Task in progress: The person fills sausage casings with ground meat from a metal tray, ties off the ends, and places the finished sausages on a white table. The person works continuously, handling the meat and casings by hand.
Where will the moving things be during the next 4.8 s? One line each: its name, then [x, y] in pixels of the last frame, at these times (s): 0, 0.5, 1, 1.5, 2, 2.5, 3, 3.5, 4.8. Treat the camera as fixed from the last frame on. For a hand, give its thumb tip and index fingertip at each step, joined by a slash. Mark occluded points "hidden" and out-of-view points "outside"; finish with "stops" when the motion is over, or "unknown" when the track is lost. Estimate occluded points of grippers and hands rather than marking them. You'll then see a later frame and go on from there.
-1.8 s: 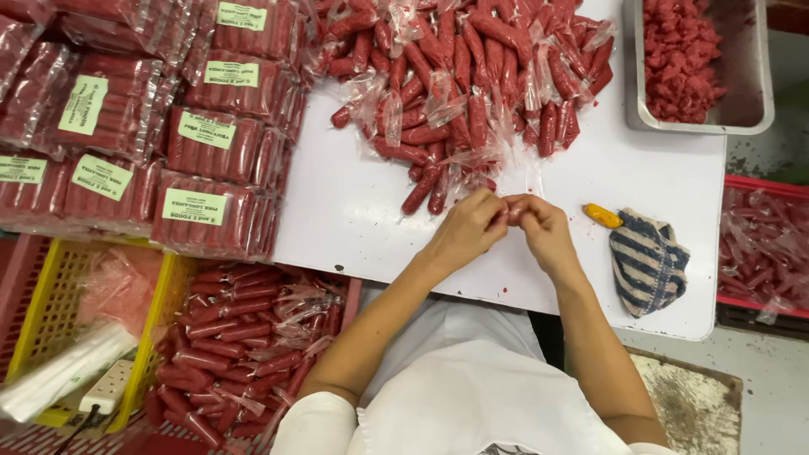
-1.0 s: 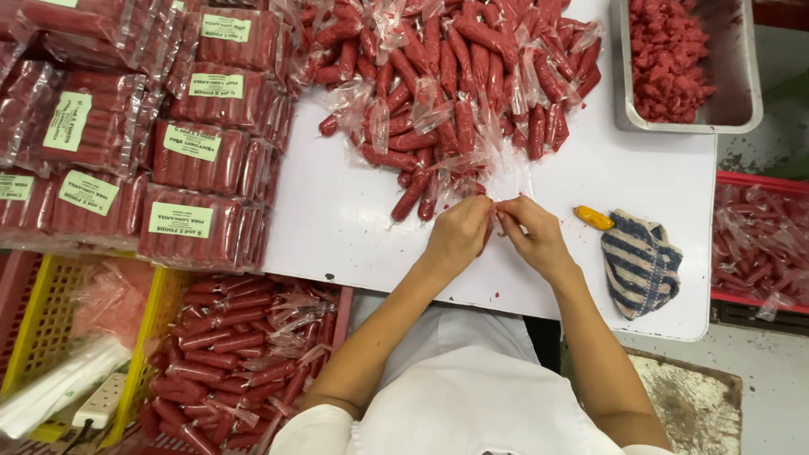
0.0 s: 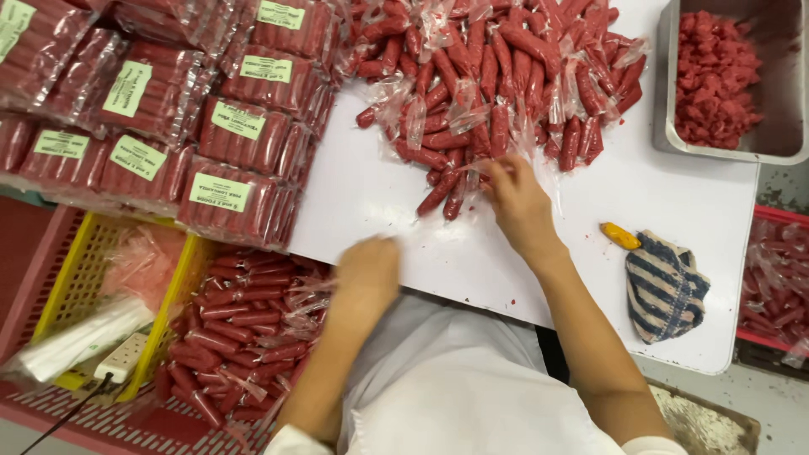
yellow pricking tool: [619, 235] [619, 235] [619, 235] [619, 235] [619, 235] [612, 227] [584, 214] [605, 227] [605, 227]
red sausage in plastic casing: [439, 192] [526, 223] [505, 213] [571, 176] [545, 155] [545, 156] [545, 185] [531, 217] [497, 253]
left hand: [390, 261]/[389, 262] [535, 211]/[538, 231] [518, 198]/[528, 205] [603, 140]/[584, 148] [560, 125]/[553, 131] [531, 118]/[538, 116] [531, 142]/[543, 143] [544, 215]/[549, 212] [500, 231]/[497, 233]
right hand: [484, 182]/[485, 163] [571, 197]/[557, 187] [526, 209]/[519, 178] [605, 150]/[617, 151] [729, 86]/[736, 98] [615, 232]/[620, 218] [587, 221]/[588, 198] [562, 236]/[556, 218] [508, 238]/[507, 233]

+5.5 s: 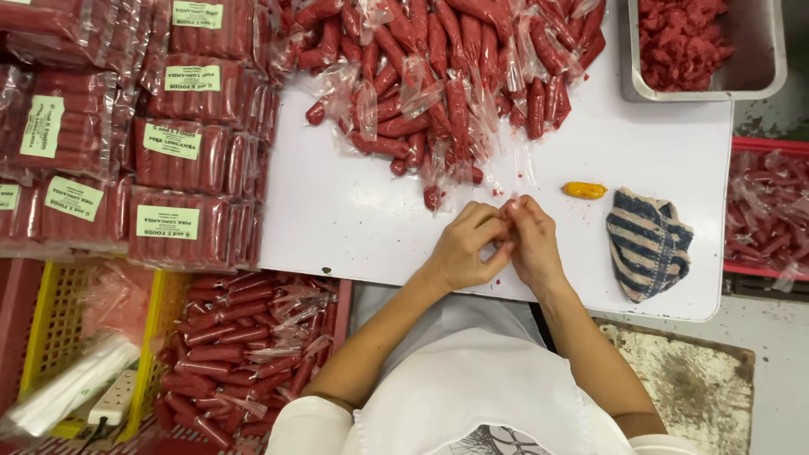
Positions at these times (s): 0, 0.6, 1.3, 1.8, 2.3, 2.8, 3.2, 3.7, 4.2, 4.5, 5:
red sausage in plastic casing: [506, 227] [274, 290] hidden hidden hidden hidden hidden hidden hidden hidden hidden
red sausage in plastic casing: [535, 109] [535, 109] [539, 248] [473, 191] [504, 232] [474, 190] [471, 238] [465, 230] [483, 227] hidden hidden
red sausage in plastic casing: [458, 110] [458, 110] [458, 110] [458, 110] [458, 110] [458, 110] [458, 110] [458, 110] [458, 110] [458, 110] [523, 208]
left hand: [516, 241]/[504, 239] [329, 278]/[326, 287] [565, 213]/[567, 235] [461, 205]/[463, 214] [476, 249]/[479, 230] [470, 215]/[469, 210] [465, 220]/[459, 219] [450, 224]/[457, 227] [468, 230]/[472, 229] [361, 265]/[361, 264] [526, 203]/[532, 219]
right hand: [512, 202]/[507, 213] [531, 144]/[543, 150] [568, 157]/[574, 172] [522, 162]/[505, 131] [497, 247]/[483, 248] [480, 203]/[474, 213] [474, 221]/[471, 213] [467, 220]/[460, 217] [495, 197]/[491, 202] [460, 173]/[480, 171] [545, 199]/[538, 190]

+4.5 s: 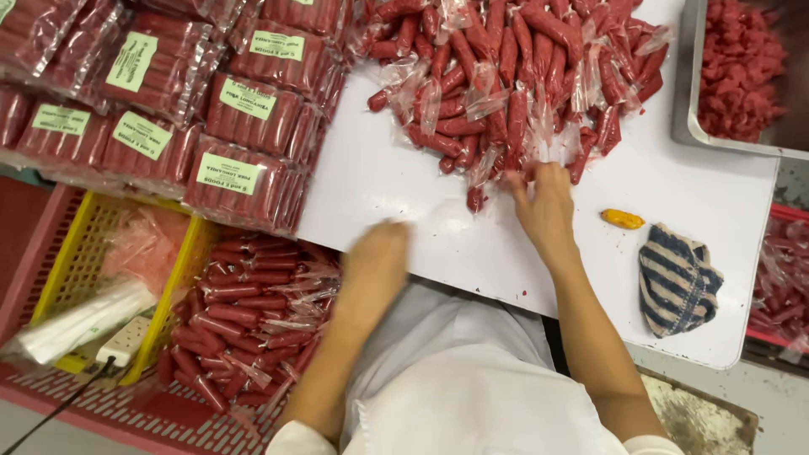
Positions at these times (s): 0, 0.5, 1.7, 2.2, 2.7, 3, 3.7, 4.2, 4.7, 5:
red sausage in plastic casing: [516, 123] [562, 222] [531, 211] [535, 226] [531, 227] [525, 226] hidden hidden hidden hidden
red sausage in plastic casing: [608, 129] [608, 129] [608, 129] [608, 129] [608, 129] [608, 129] [563, 150] [529, 166] [495, 222] [502, 183]
left hand: [402, 243]/[401, 244] [580, 208]/[581, 225] [532, 225]/[536, 213] [544, 220]/[544, 214] [532, 212]/[531, 216] [517, 213]/[522, 217] [467, 226]/[473, 227] [540, 176]/[537, 142] [513, 189]/[527, 196] [503, 181]/[512, 191]
right hand: [511, 173]/[529, 176] [595, 209]/[590, 199] [552, 211]/[554, 229] [557, 218]/[549, 217] [538, 214]/[535, 204] [530, 210]/[526, 207] [627, 79]/[626, 86] [579, 165]/[566, 151] [584, 168]/[560, 139] [510, 184]/[513, 168]

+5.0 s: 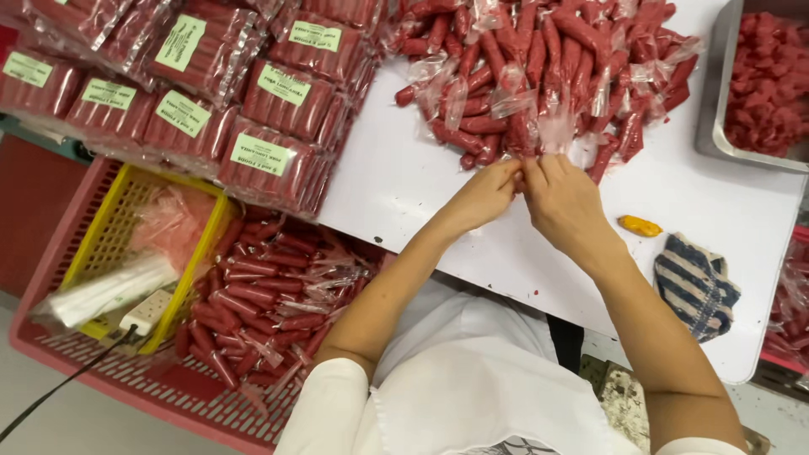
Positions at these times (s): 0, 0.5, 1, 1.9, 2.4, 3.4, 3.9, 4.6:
red sausage in plastic casing: [517, 181] [622, 224] [566, 209] [554, 249] [552, 248] [567, 233] hidden hidden
red sausage in plastic casing: [602, 159] [602, 159] [602, 159] [602, 159] [602, 159] [602, 159] [602, 159] [566, 214]
left hand: [518, 176]/[526, 187] [687, 188]/[665, 197] [572, 202]/[573, 217] [567, 230]/[565, 218] [567, 231]/[567, 228] [567, 229]/[570, 232] [485, 229]/[483, 232] [571, 221]/[589, 187]
right hand: [525, 179]/[529, 163] [699, 177]/[706, 179] [770, 104]/[768, 63] [582, 235]/[565, 233] [572, 230]/[575, 217] [595, 213]/[591, 215] [605, 233]/[600, 236] [606, 211]/[623, 181]

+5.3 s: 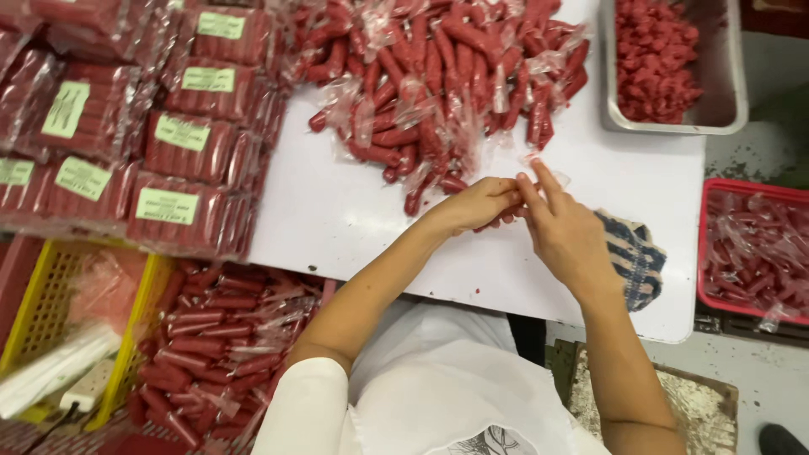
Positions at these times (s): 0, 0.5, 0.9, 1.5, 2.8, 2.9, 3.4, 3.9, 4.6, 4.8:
red sausage in plastic casing: [501, 215] [559, 180] [531, 166] [500, 223] [457, 220] [454, 220] [498, 223] hidden hidden hidden
red sausage in plastic casing: hidden hidden hidden hidden hidden hidden hidden [505, 69] [528, 223] [494, 218]
left hand: [520, 195]/[531, 198] [597, 143]/[583, 152] [555, 131]/[555, 140] [477, 216]/[478, 206] [445, 211]/[444, 213] [440, 210]/[445, 213] [494, 218]/[492, 215] [306, 251]/[302, 263] [554, 199]/[546, 220] [516, 195]/[522, 217]
right hand: [528, 203]/[525, 175] [592, 148]/[603, 147] [666, 73]/[666, 61] [483, 221]/[477, 215] [457, 213]/[450, 205] [455, 211]/[448, 204] [506, 206]/[501, 210] [493, 69]/[515, 56] [583, 147]/[581, 170] [542, 156]/[533, 152]

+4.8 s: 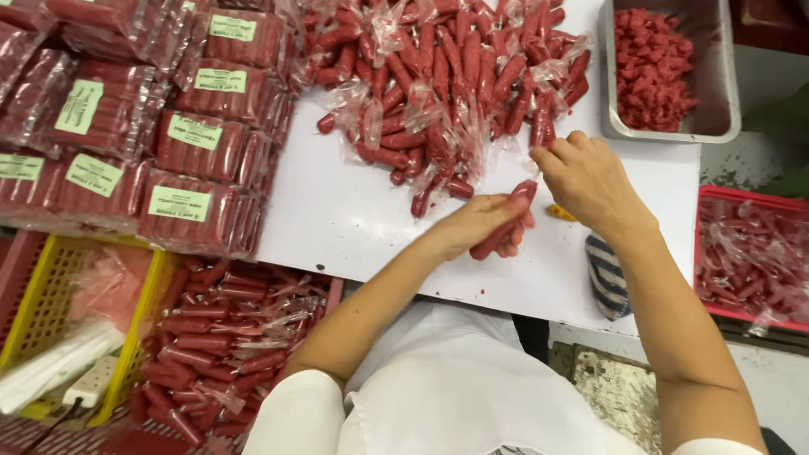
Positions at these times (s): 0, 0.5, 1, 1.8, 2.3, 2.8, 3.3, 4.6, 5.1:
red sausage in plastic casing: [503, 221] [474, 181] [569, 179] [484, 177] [510, 252] [490, 217] [472, 234] [481, 225] hidden
left hand: [525, 199]/[530, 220] [469, 173]/[470, 185] [604, 147]/[595, 157] [481, 175]/[478, 183] [487, 236]/[490, 226] [487, 224]/[489, 214] [475, 216]/[477, 216] [486, 217]/[491, 219] [405, 234]/[410, 197]
right hand: [551, 161]/[542, 157] [476, 180]/[485, 175] [632, 127]/[639, 126] [502, 193]/[496, 197] [499, 228]/[489, 231] [497, 217]/[493, 226] [479, 229]/[480, 217] [516, 157]/[516, 156] [538, 126]/[527, 125]

